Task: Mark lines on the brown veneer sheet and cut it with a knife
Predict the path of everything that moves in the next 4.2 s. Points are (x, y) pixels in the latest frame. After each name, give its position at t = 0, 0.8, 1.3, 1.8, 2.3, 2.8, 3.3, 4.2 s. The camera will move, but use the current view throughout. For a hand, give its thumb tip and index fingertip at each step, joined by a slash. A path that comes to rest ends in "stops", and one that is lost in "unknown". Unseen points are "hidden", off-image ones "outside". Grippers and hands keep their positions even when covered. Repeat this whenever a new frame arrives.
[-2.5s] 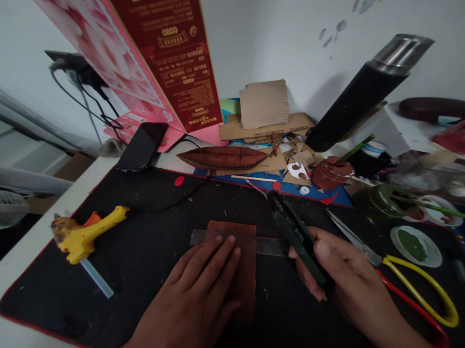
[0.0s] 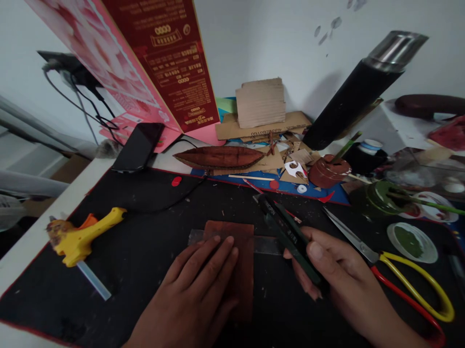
dark green utility knife: (292, 242) (292, 242) (291, 242) (280, 247) (287, 243) (271, 239) (269, 243) (259, 241)
left hand: (223, 285)/(239, 252) (226, 287)/(239, 253) (230, 287)/(239, 251) (234, 289)/(240, 252) (235, 288)/(239, 251) (237, 289)/(241, 255) stops
right hand: (302, 240)/(283, 260) (302, 241)/(282, 261) (303, 241)/(282, 260) (288, 253)/(282, 268) (299, 244)/(286, 253) (281, 250)/(287, 263) (275, 252)/(261, 238) (271, 256)/(256, 236)

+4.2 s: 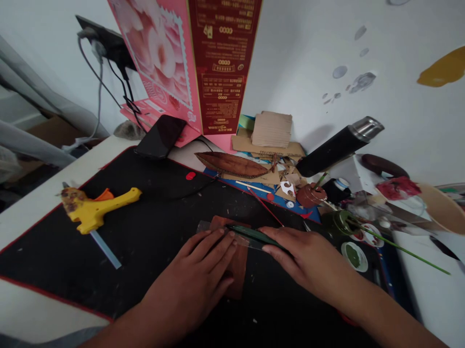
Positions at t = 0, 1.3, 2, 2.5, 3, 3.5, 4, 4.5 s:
dark green utility knife: (257, 237) (256, 235) (256, 237) (263, 238) (269, 241) (262, 238) stops
right hand: (266, 248)/(254, 233) (265, 244)/(256, 230) (274, 246)/(259, 230) (277, 246)/(265, 232) (281, 252)/(268, 237) (273, 247)/(262, 234) (272, 246)/(260, 231) (281, 246)/(260, 230)

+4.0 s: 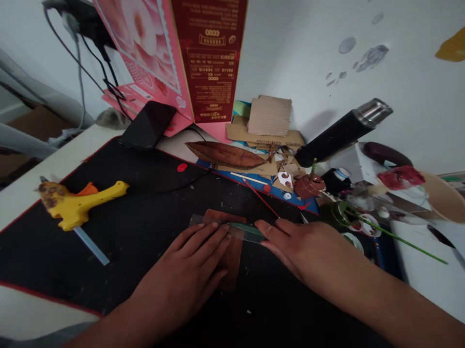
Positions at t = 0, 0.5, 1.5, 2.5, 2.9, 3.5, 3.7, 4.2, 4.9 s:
dark green utility knife: (254, 232) (255, 230) (261, 233) (270, 234) (269, 235) (263, 233) stops
right hand: (267, 240)/(256, 224) (277, 239)/(256, 223) (281, 243)/(264, 227) (284, 245)/(270, 229) (283, 245)/(270, 230) (275, 242)/(264, 228) (274, 241)/(262, 228) (281, 239)/(259, 224) (287, 241)/(261, 223)

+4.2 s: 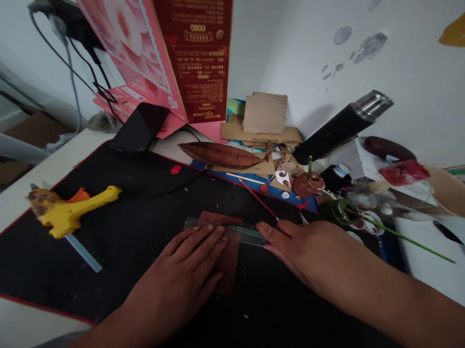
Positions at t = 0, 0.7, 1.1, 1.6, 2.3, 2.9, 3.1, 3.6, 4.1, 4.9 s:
dark green utility knife: (254, 233) (257, 234) (259, 233) (262, 233) (264, 236) (262, 236) (261, 235) (261, 234) (248, 231) (246, 231)

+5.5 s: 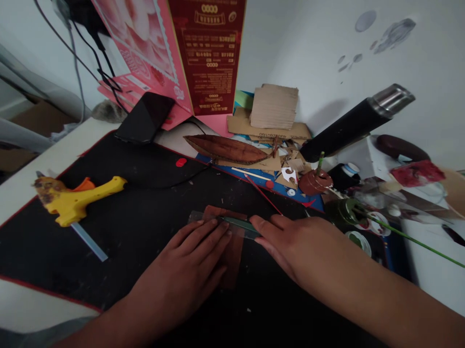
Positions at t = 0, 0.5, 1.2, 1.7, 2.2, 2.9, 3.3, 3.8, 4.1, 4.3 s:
dark green utility knife: (248, 227) (249, 228) (262, 231) (274, 235) (267, 231) stops
right hand: (269, 237)/(250, 219) (273, 239)/(252, 221) (277, 241)/(263, 224) (287, 247)/(274, 233) (281, 239)/(269, 224) (282, 239)/(269, 225) (280, 240)/(269, 226) stops

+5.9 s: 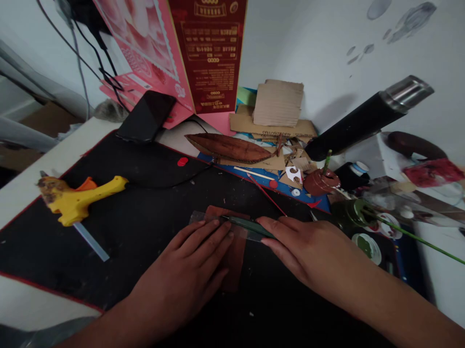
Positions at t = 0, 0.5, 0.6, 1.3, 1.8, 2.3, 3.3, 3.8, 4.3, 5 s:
dark green utility knife: (256, 228) (256, 229) (257, 229) (266, 206) (271, 211) (271, 208) (286, 203) (284, 211) (272, 215) (280, 205)
clear plastic ruler: (234, 228) (234, 228) (235, 230) (238, 268) (245, 267) (249, 265) (279, 275) (271, 298) stops
brown veneer sheet: (231, 251) (231, 251) (231, 251) (231, 251) (231, 251) (229, 258) (236, 235) (227, 224) (228, 235) (236, 259)
left hand: (229, 265)/(237, 237) (229, 265)/(236, 239) (229, 264)/(236, 236) (219, 277)/(231, 259) (222, 271)/(229, 256) (217, 280)/(233, 243) (263, 268)/(273, 261) (221, 211)/(221, 189) (218, 217)/(212, 206) (216, 297)/(252, 241)
right hand: (267, 236)/(259, 224) (266, 239)/(257, 225) (269, 239)/(258, 226) (269, 215)/(260, 203) (274, 220)/(264, 206) (276, 220)/(264, 209) (292, 213)/(276, 202) (288, 222)/(274, 207) (276, 223)/(263, 213) (284, 216)/(271, 203)

